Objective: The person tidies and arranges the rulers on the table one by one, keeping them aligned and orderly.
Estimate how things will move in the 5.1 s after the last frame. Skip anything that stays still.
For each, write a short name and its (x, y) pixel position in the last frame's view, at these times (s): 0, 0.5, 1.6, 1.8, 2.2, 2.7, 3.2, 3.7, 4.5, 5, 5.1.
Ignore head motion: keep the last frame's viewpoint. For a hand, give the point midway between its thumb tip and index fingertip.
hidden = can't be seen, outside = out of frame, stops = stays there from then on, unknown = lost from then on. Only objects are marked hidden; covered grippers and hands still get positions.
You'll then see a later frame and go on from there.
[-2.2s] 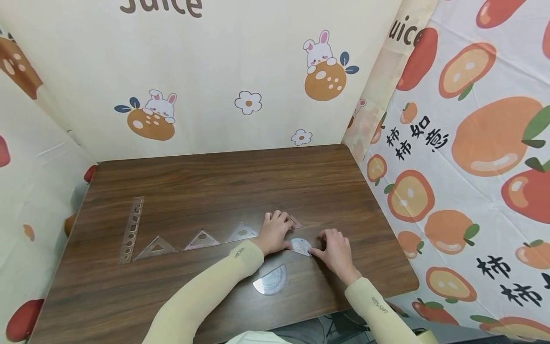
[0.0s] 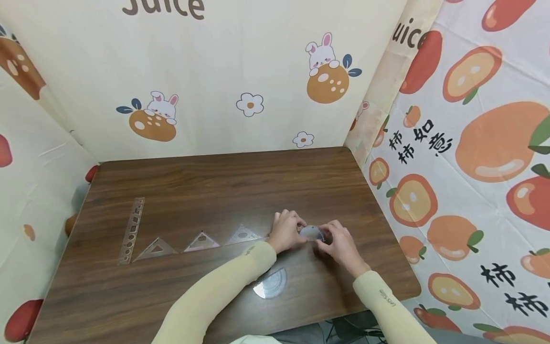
small clear protractor: (312, 232) (319, 224) (318, 221) (317, 223) stops
left hand: (308, 235) (316, 227) (314, 225) (313, 226) (312, 227) (311, 227) (311, 225) (304, 220) (285, 231) (268, 248) (266, 251)
right hand: (319, 237) (327, 227) (325, 225) (323, 226) (322, 227) (321, 226) (321, 225) (317, 225) (296, 240) (282, 255) (279, 259)

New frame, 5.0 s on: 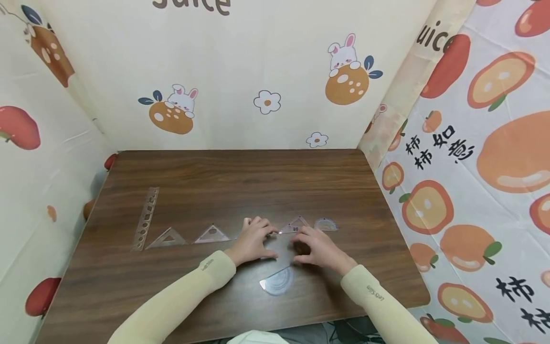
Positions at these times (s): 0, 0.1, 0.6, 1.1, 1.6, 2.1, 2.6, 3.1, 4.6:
large clear protractor: (278, 282) (278, 282) (278, 282) (276, 279) (278, 269) (279, 269) (278, 271) (278, 270) (276, 261)
left hand: (279, 245) (277, 248) (275, 261) (275, 261) (279, 264) (279, 261) (275, 238) (276, 244) (268, 255)
right hand: (293, 253) (289, 256) (283, 272) (286, 265) (282, 254) (280, 252) (286, 260) (284, 272) (286, 259)

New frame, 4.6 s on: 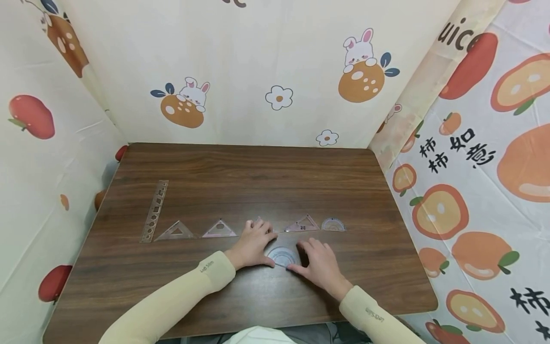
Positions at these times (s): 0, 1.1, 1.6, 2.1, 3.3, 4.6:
large clear protractor: (283, 258) (291, 252) (311, 237) (334, 227) (359, 224) (363, 225)
left hand: (276, 253) (283, 254) (304, 240) (325, 230) (351, 228) (353, 231)
right hand: (293, 258) (300, 257) (320, 241) (342, 232) (370, 228) (373, 229)

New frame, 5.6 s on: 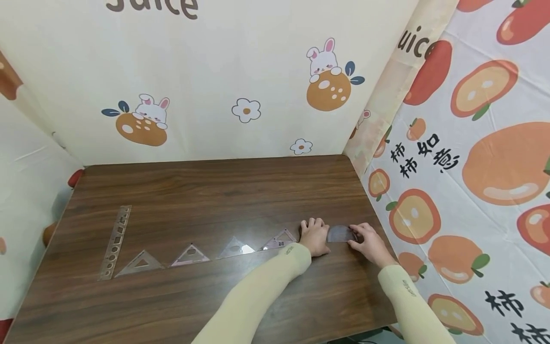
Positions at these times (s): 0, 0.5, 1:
left hand: (331, 242) (324, 234) (307, 219)
right hand: (351, 235) (350, 228) (335, 218)

